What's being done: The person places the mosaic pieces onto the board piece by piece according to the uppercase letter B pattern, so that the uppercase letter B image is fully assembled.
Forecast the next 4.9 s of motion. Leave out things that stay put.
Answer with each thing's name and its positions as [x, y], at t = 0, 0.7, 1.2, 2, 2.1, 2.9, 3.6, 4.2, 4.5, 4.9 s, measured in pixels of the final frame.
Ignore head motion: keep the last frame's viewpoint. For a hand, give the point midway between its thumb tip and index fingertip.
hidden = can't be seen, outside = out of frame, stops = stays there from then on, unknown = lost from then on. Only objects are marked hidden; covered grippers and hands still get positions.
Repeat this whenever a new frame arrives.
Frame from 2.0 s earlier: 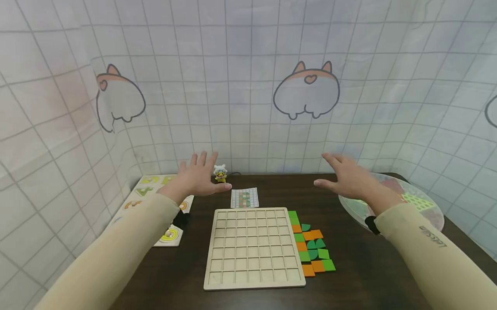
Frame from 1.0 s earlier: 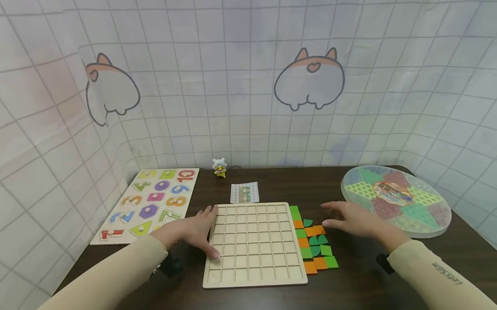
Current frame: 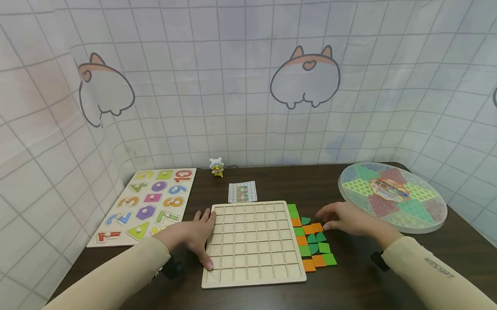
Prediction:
orange square tile: [317, 227] [317, 224] [290, 212] [240, 216] stops
right hand: [316, 220] [316, 223] [289, 210] [241, 214] [241, 215] [239, 216] [241, 213] [277, 207] [300, 211] [308, 223]

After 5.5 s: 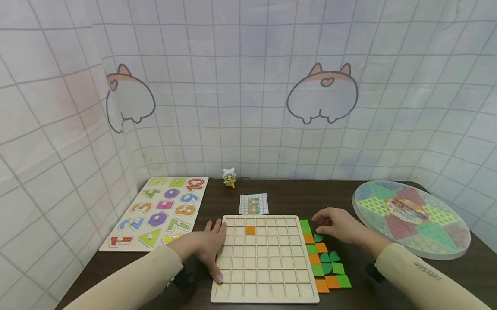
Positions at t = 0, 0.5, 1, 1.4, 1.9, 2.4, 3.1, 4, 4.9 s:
light green square tile: [304, 223] [304, 223] [304, 224] [304, 222] [295, 215] [270, 224] [261, 230] stops
right hand: [311, 225] [303, 222] [302, 221] [302, 221] [293, 213] [271, 219] [263, 225] [261, 226] [314, 233]

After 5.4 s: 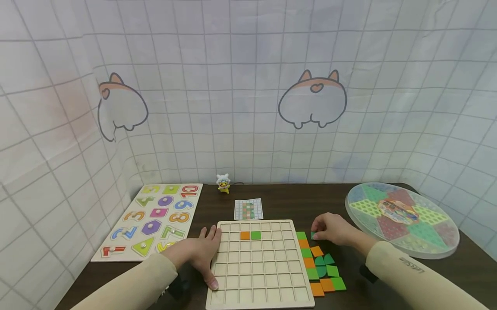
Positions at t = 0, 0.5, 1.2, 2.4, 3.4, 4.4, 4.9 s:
dark green quarter-circle tile: [314, 235] [314, 235] [280, 224] [265, 236] stops
right hand: [310, 233] [309, 231] [279, 221] [265, 232] [270, 227] [311, 234] [302, 231]

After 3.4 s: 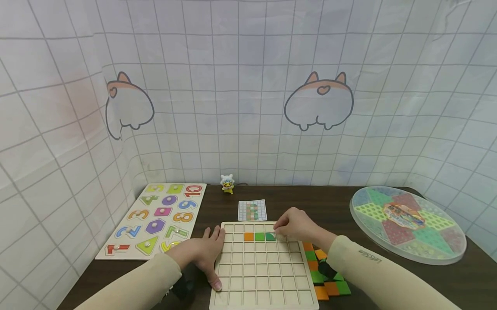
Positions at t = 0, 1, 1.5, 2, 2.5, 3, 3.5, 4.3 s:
light green square tile: [305, 238] [305, 238] [305, 238] [305, 235] [304, 233] [306, 226] [273, 235] [249, 246]
right hand: [274, 228] [315, 237] [306, 233] [303, 230] [304, 230] [304, 226] [275, 233] [250, 245]

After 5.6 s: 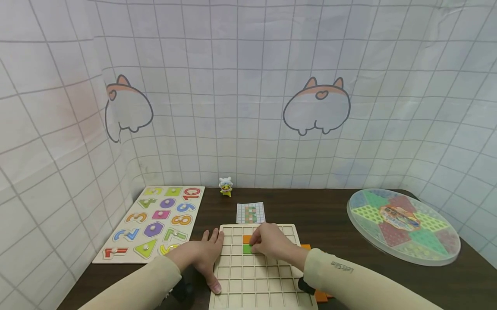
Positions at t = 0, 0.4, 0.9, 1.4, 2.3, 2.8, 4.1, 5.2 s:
orange square tile: [319, 256] [319, 256] [319, 256] [319, 256] [319, 256] [319, 256] [318, 246] [251, 257]
right hand: [250, 246] [259, 241] [289, 234] [301, 234] [314, 245] [315, 249] [315, 244] [252, 256]

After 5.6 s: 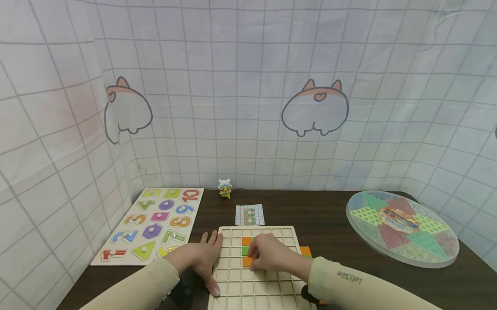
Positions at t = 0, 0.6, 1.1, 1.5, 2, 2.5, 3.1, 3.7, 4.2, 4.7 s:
orange square tile: [305, 250] [305, 250] [305, 250] [305, 250] [305, 250] [307, 245] [307, 241] [276, 248] [269, 250] [268, 250]
right hand: [249, 260] [246, 258] [249, 258] [282, 238] [303, 244] [305, 240] [305, 240] [276, 246] [270, 249] [270, 249]

